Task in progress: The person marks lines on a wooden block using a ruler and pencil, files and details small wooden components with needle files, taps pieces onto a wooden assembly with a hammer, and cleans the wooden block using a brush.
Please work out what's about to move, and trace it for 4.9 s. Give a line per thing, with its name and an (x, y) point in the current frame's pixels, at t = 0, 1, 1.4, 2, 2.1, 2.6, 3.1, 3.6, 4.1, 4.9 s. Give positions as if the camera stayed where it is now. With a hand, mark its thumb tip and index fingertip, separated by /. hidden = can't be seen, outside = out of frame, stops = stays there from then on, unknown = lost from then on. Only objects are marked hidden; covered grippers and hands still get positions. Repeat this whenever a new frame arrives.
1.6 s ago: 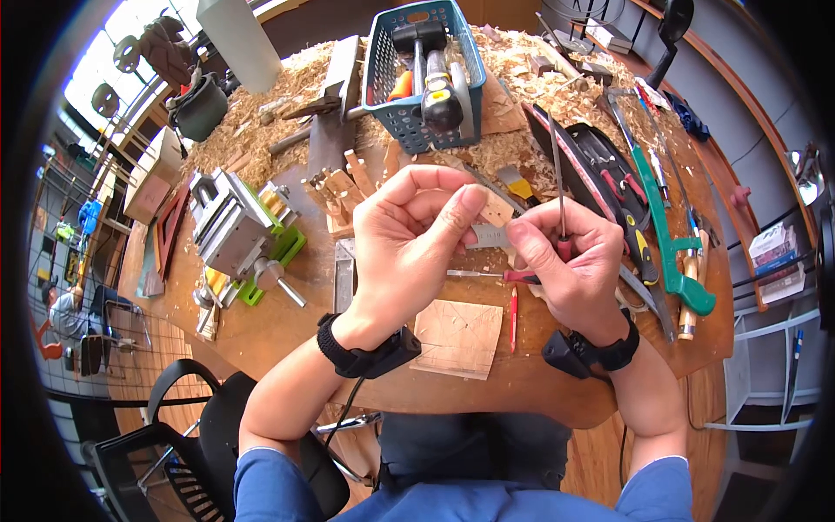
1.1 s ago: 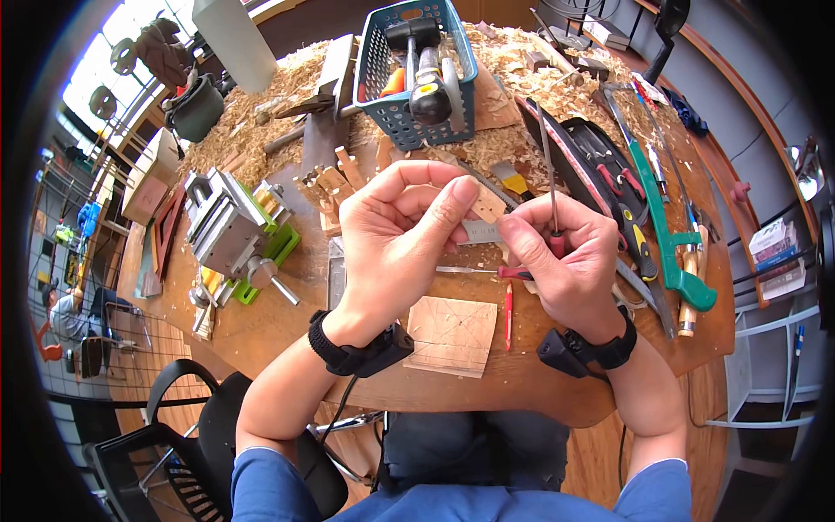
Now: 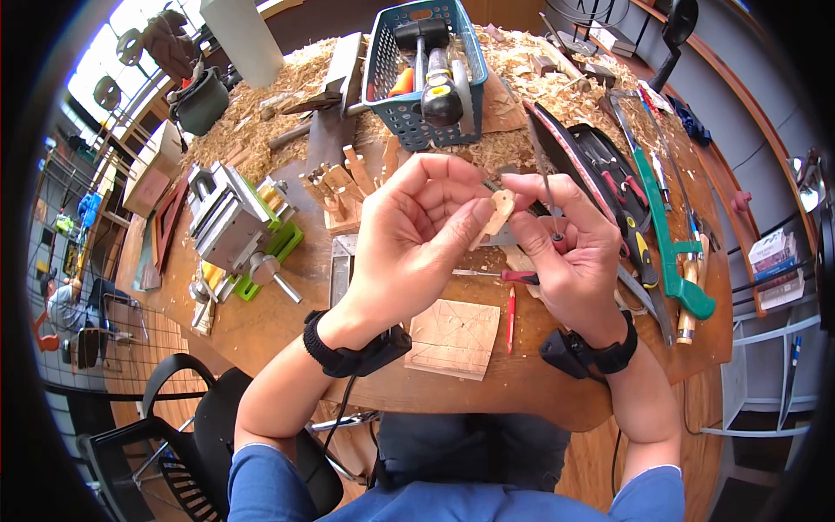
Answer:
small carved wooden piece: (497, 213) (475, 170) (478, 172) (522, 196) (530, 209) (476, 278) (454, 334) stops
needle file with red and black handle: (553, 211) (536, 194) (531, 186) (580, 219) (580, 217) (595, 208) (488, 279) (474, 291) (472, 295) (472, 298)
left hand: (487, 207)/(482, 180) (449, 176)/(458, 166) (441, 170)/(457, 163) (455, 216)/(493, 199) (464, 234)/(503, 218) (460, 258)/(458, 250) (454, 310)/(443, 296) (448, 301)/(442, 292) (450, 305)/(445, 294) (455, 308)/(443, 294)
right hand: (516, 211)/(513, 175) (542, 207)/(523, 185) (542, 209)/(530, 170) (582, 213)/(575, 170) (573, 209)/(571, 175) (547, 204)/(554, 173) (473, 304)/(472, 270) (463, 310)/(469, 291) (458, 315)/(470, 297) (459, 318)/(469, 300)

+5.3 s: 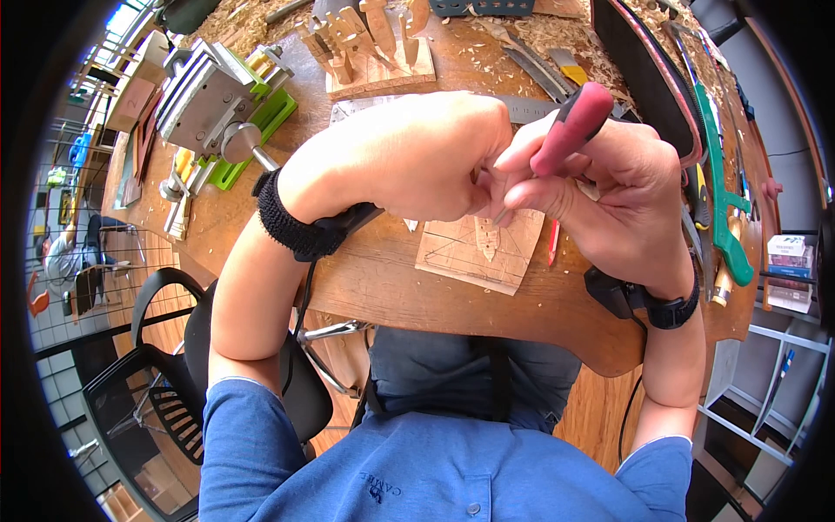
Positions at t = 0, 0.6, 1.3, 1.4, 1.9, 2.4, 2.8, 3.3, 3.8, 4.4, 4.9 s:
small carved wooden piece: (487, 236) (488, 238) (486, 242) (486, 242) (486, 242) (486, 242) (486, 242) (486, 242) (486, 242) (446, 132) (466, 19)
needle file with red and black handle: (535, 174) (525, 201) (535, 182) (536, 187) (545, 180) hidden hidden hidden (527, 196) (601, 78) (643, 57)
left hand: (469, 210)/(486, 196) (477, 194)/(476, 178) (535, 244)/(587, 171) (530, 255)/(577, 177) (520, 210)/(547, 172) (508, 210)/(550, 135) (461, 179)/(508, 84) (451, 171)/(478, 112) (535, 230)/(557, 172) outside (485, 3)/outside
right hand: (515, 195)/(527, 168) (502, 212)/(523, 199) (511, 210)/(491, 165) (511, 213)/(491, 170) (572, 214)/(563, 143) (286, 194)/outside (328, 143)/(376, 7) (314, 161)/(327, 54) (434, 37)/outside (675, 44)/(653, 53) (708, 64)/(683, 74)

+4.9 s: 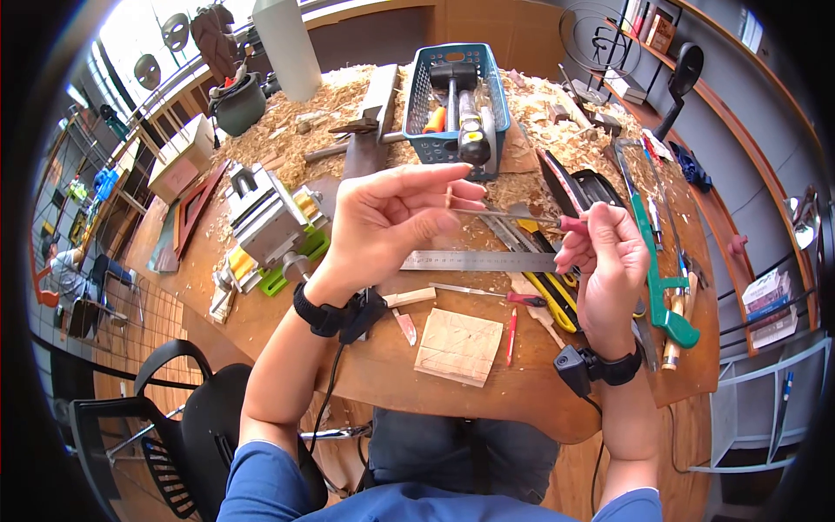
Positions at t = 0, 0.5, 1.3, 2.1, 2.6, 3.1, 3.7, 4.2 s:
small carved wooden piece: (449, 201) (436, 203) (424, 228) (419, 225) (417, 222) (423, 222) stops
needle file with red and black handle: (551, 219) (517, 243) (489, 272) (489, 277) (488, 275) (480, 261) (489, 278) (481, 264)
left hand: (454, 221)/(464, 175) (449, 228)/(457, 182) (435, 261)/(452, 212) (434, 262)/(451, 214) (438, 259)/(451, 216) (443, 251)/(453, 211) (440, 261)/(453, 220) (438, 265)/(454, 223)
right hand: (594, 209)/(580, 220) (536, 259)/(529, 238) (508, 305)/(485, 258) (500, 288)/(478, 257) (498, 299)/(472, 265) (522, 287)/(491, 255) (510, 301)/(480, 253) (505, 290)/(483, 265)

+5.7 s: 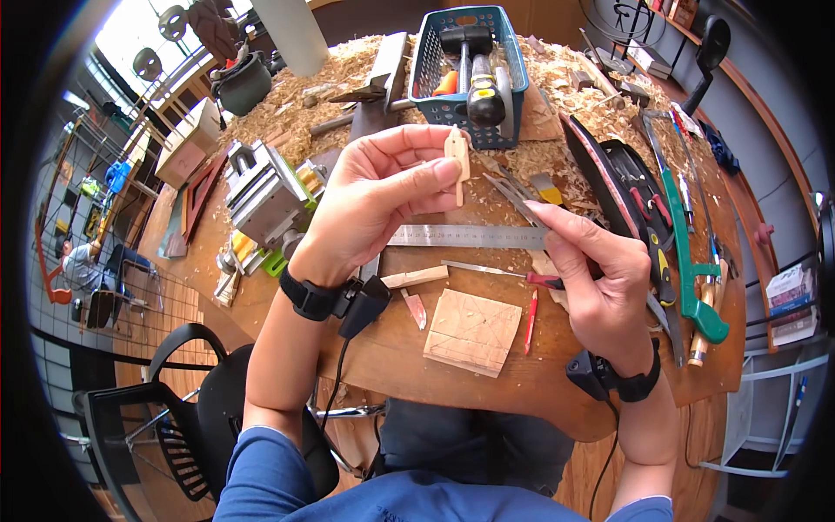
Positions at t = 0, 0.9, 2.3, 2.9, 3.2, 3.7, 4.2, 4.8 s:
small carved wooden piece: (457, 159) (471, 168) (464, 178) stops
needle file with red and black handle: (538, 219) (526, 215) (506, 218) (505, 223) (506, 226) (506, 224) (513, 236) (505, 221)
left hand: (434, 157)/(453, 135) (453, 178)/(469, 141) (445, 201)/(459, 179) stops
right hand: (551, 237)/(533, 207) (542, 238)/(525, 207) (540, 244)/(516, 208) (547, 269)/(511, 209) (546, 285)/(513, 217) (545, 274)/(514, 221) (529, 257)/(509, 215) (527, 247)/(506, 210)

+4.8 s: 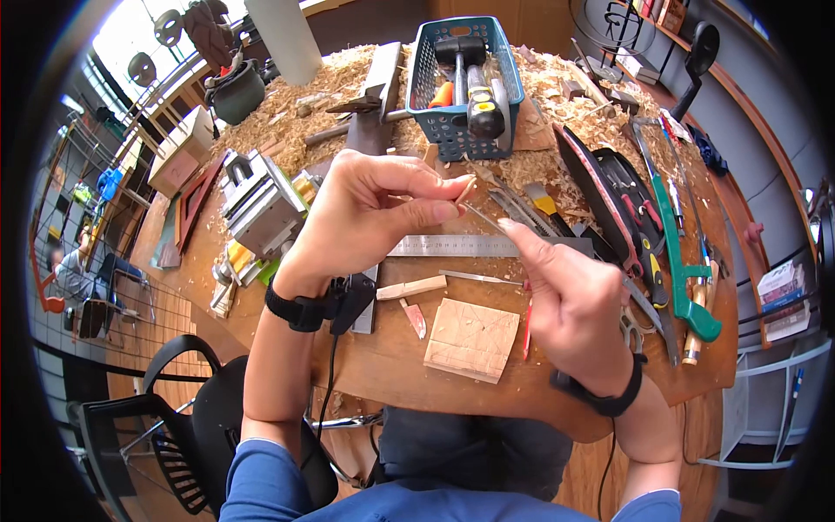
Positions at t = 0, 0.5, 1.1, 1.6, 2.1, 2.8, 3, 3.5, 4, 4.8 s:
small carved wooden piece: (466, 189) (467, 190) (471, 194) (446, 163) (459, 177) (486, 256) (496, 274) (507, 279) (511, 248) (515, 248)
needle file with red and black handle: (505, 231) (505, 230) (511, 239) (514, 235) (520, 230) (565, 245) (544, 265) (559, 260) (551, 262) (575, 244)
left hand: (449, 215)/(461, 192) (451, 216)/(465, 194) (449, 219)/(464, 197) (441, 187)/(446, 151) (450, 201)/(451, 135) (458, 260)/(490, 254) (470, 278)/(500, 277) (483, 276)/(503, 266) (495, 247)/(496, 218) (486, 269)/(486, 248)
right hand: (526, 256)/(506, 220) (536, 262)/(511, 227) (524, 268)/(503, 240) (534, 253)/(521, 230) (537, 253)/(524, 231) (539, 256)/(539, 220) (522, 271)/(523, 221) (528, 270)/(527, 252) (524, 269)/(528, 258) (531, 255)/(542, 243)

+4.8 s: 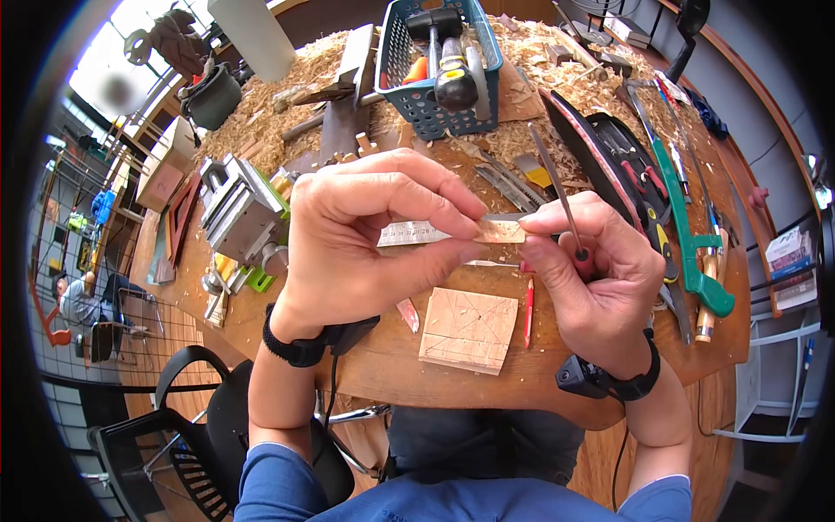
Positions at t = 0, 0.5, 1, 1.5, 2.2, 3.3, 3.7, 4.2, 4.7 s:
small carved wooden piece: (500, 232) (503, 240) (496, 244) (497, 240) (483, 291) (469, 330) (456, 335) stops
needle file with red and black handle: (570, 222) (573, 235) (565, 231) (561, 229) (574, 217) (493, 307) (480, 307) stops
left hand: (468, 259)/(463, 236) (469, 258)/(472, 242) (468, 262)/(476, 244) (475, 268)/(469, 240) (474, 279)/(472, 271) (461, 299)/(462, 284) (457, 311)/(462, 301) stops
right hand: (520, 237)/(531, 224) (524, 241)/(530, 237) (516, 247)/(525, 238) (512, 246)/(526, 234) (560, 226)/(544, 174) (502, 311)/(506, 236) (486, 310)/(491, 249) stops

